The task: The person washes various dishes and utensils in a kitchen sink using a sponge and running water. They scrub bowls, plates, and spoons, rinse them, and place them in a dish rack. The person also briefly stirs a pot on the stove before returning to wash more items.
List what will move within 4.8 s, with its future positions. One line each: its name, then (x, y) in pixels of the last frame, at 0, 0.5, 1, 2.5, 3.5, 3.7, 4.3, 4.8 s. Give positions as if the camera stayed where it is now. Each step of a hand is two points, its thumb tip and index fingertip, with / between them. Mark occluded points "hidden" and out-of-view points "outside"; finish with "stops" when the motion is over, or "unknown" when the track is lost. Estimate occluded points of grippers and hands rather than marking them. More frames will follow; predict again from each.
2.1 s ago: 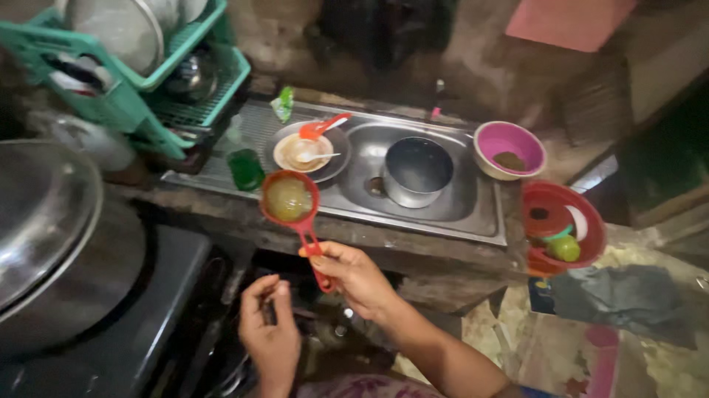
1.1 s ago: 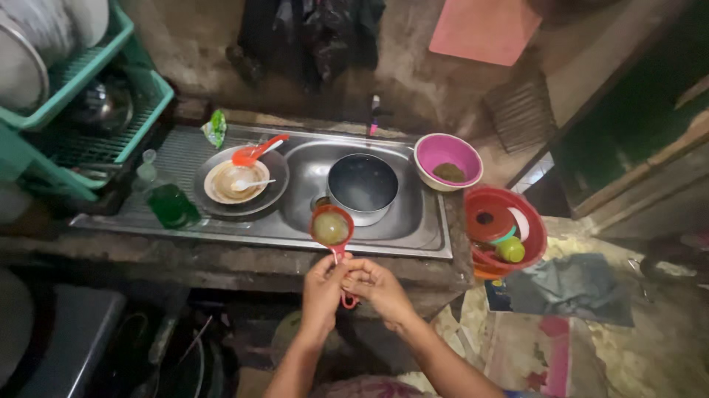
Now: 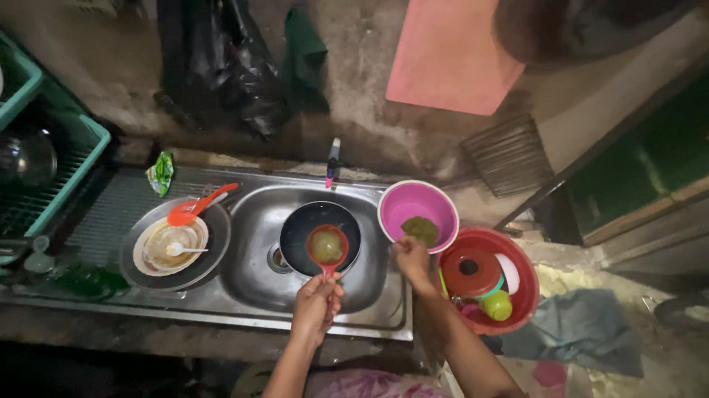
small red strainer: (327, 247) (343, 235) (311, 252) (275, 258) (258, 247) (254, 248) (232, 241) (241, 242)
cream plastic basin: (415, 221) (420, 216) (371, 235) (331, 246) (320, 235) (316, 233) (299, 230) (304, 234)
pink plastic basin: (418, 216) (425, 213) (404, 223) (417, 195) (403, 192) stops
small reddish scrap: hidden hidden hidden (338, 238) (323, 235) (308, 209) (222, 55) hidden
left hand: (332, 277)/(340, 276) (350, 262)/(356, 269) (340, 268)/(333, 274) (310, 275)/(300, 278) (295, 262)/(284, 266) (290, 262)/(280, 265) (268, 259)/(260, 262) (272, 262)/(266, 264)
right hand: (397, 244)/(399, 241) (429, 240)/(456, 246) (428, 242)/(427, 245) (433, 215)/(430, 213) (322, 237)/(323, 234) (320, 231)/(320, 233) (242, 59)/(238, 56) (304, 120)/(298, 114)

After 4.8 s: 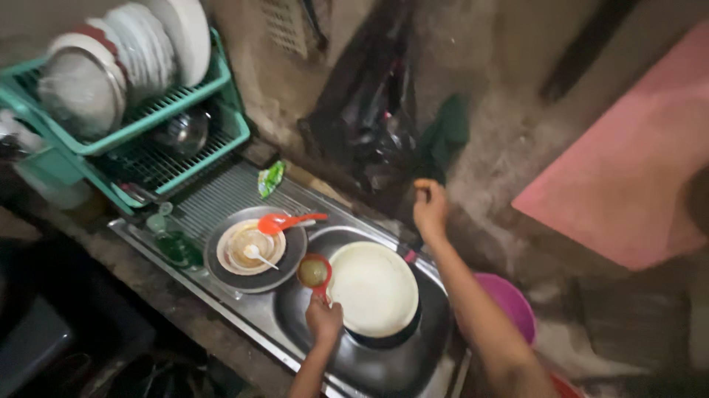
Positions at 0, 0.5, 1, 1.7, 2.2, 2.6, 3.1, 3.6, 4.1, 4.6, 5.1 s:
small red strainer: (315, 272) (323, 275) (338, 272) (332, 270) (334, 280) (332, 279) (323, 286) (322, 292) (319, 295) (309, 293) (319, 288)
cream plastic basin: (371, 289) (384, 290) (397, 291) (388, 293) (398, 299) (395, 299) (391, 293) (371, 265) (337, 261) (369, 273) (396, 277)
tap with pink nozzle: (414, 248) (422, 235) (422, 234) stops
left hand: (334, 304)/(327, 303) (346, 304)/(338, 299) (361, 302)/(353, 299) (354, 301)/(348, 301) (357, 311)/(351, 310) (356, 306)/(348, 310) (335, 297)/(309, 288) (332, 303)/(331, 304) (331, 305)/(329, 290) (317, 304)/(319, 293) (329, 305)/(329, 293)
right hand: (422, 190)/(420, 184) (419, 255)/(427, 240) (412, 264)/(419, 252) (417, 311)/(422, 305) (430, 310)/(435, 311) (429, 317)/(432, 315) (430, 307)/(434, 304) (414, 266)/(417, 253) (384, 269)/(385, 258) (407, 278)/(412, 273) (422, 297)/(419, 295)

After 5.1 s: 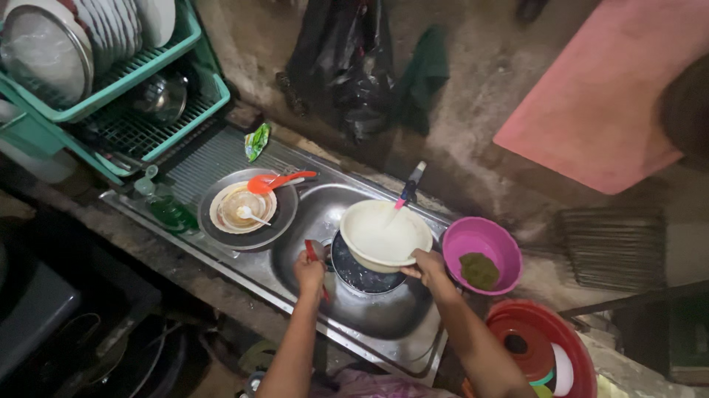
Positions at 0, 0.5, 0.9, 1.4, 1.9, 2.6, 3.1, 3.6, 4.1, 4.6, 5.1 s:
small red strainer: (310, 250) (312, 248) (307, 249) (312, 252) (305, 243) (389, 226) (406, 209) stops
cream plastic basin: (385, 234) (377, 235) (371, 243) (346, 221) (336, 213) (370, 237) (375, 237) (366, 228) (371, 226) stops
left hand: (321, 264)/(320, 253) (320, 264)/(320, 253) (317, 261)/(315, 256) (321, 255)/(324, 254) (318, 251)/(316, 246) (364, 263)/(361, 254) (364, 279)/(362, 264) (368, 292)/(365, 263) stops
right hand: (411, 251)/(409, 250) (407, 255)/(408, 248) (400, 259)/(400, 253) (387, 232)/(389, 215) (381, 237)/(382, 224) (398, 259)/(397, 253) (395, 258)/(393, 254) (384, 248)/(379, 245) stops

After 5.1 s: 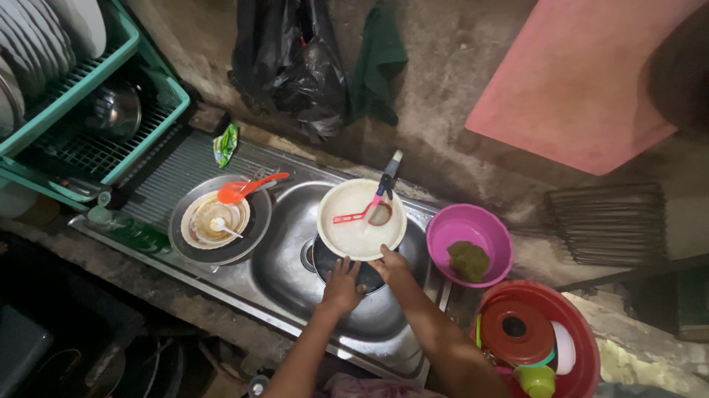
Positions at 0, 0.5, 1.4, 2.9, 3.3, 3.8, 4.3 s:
cream plastic basin: (361, 220) (362, 221) (361, 229) (364, 255) (375, 261) (413, 307) (422, 339)
left hand: (364, 290)/(356, 261) (364, 288)/(357, 261) (345, 261)/(325, 251) (333, 282)/(328, 264) (339, 286)/(332, 264) (369, 320)/(369, 292) (377, 346)/(381, 318)
right hand: (380, 241)/(375, 241) (380, 241)/(376, 242) (384, 251)/(387, 239) (403, 195)/(410, 189) (415, 248)/(420, 239) (460, 306)/(462, 302) (469, 344)/(474, 339)

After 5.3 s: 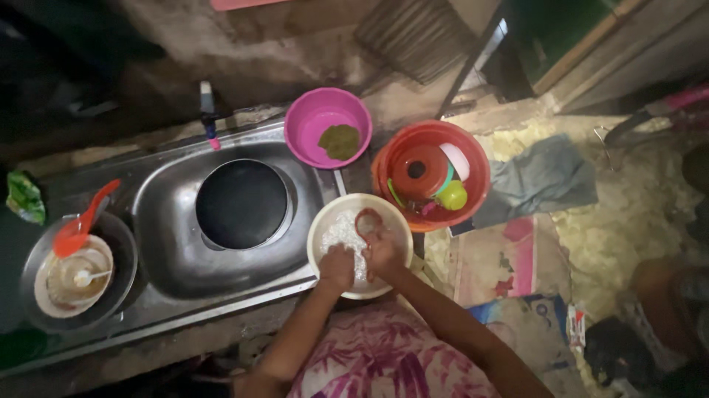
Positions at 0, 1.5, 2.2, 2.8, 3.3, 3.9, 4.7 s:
small red strainer: (369, 224) (81, 326) stops
cream plastic basin: (359, 245) (349, 249) (208, 321) (162, 345) (140, 324) (120, 315) (71, 335)
left hand: (346, 271)/(348, 258) (305, 275)/(296, 265) (187, 370)/(181, 366) outside/(130, 397) (119, 375)/(114, 370) (94, 365)/(84, 362) (142, 383)/(125, 369)
right hand: (366, 251)/(368, 234) (374, 237)/(380, 227) (215, 289)/(213, 274) (173, 306)/(173, 297) (148, 288)/(149, 277) (130, 282)/(136, 272) (153, 326)/(130, 339)

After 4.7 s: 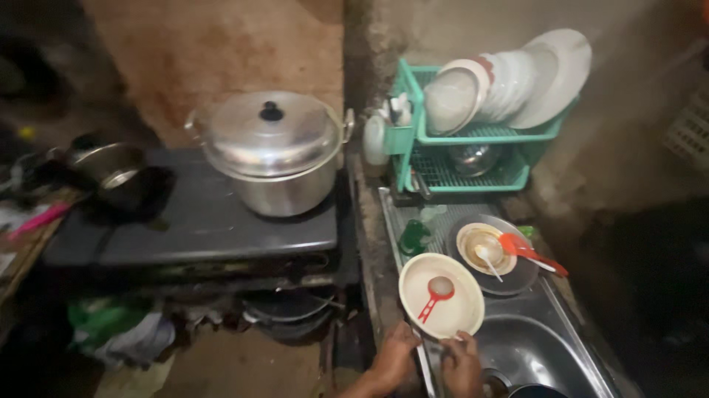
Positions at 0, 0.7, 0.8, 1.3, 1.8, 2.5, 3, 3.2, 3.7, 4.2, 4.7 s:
long dark spatula: hidden (68, 194) (68, 194) (68, 194) (68, 194) (49, 192) (95, 74) (201, 75) (289, 114) (322, 111) (273, 127)
large metal pot lid with black knob: (271, 132) (271, 132) (271, 132) (271, 132) (271, 132) (271, 132) (271, 132) (271, 132) (268, 131) (268, 119) (123, 72)
left hand: (410, 354)/(423, 341) outside outside (201, 393)/(192, 362) (91, 379)/(80, 351) (85, 271)/(69, 252) (121, 180)/(118, 165) (181, 131)/(180, 121) (268, 111)/(276, 103) (260, 92)/(268, 84) (91, 88)/(77, 65)
right hand: (450, 355)/(442, 337) outside/(357, 396) outside/(350, 397) (234, 376)/(234, 345) (92, 334)/(88, 308) (94, 214)/(89, 193) (152, 151)/(157, 129) (237, 151)/(244, 136) (307, 184)/(319, 171) (341, 181)/(347, 169) (303, 182)/(315, 160)

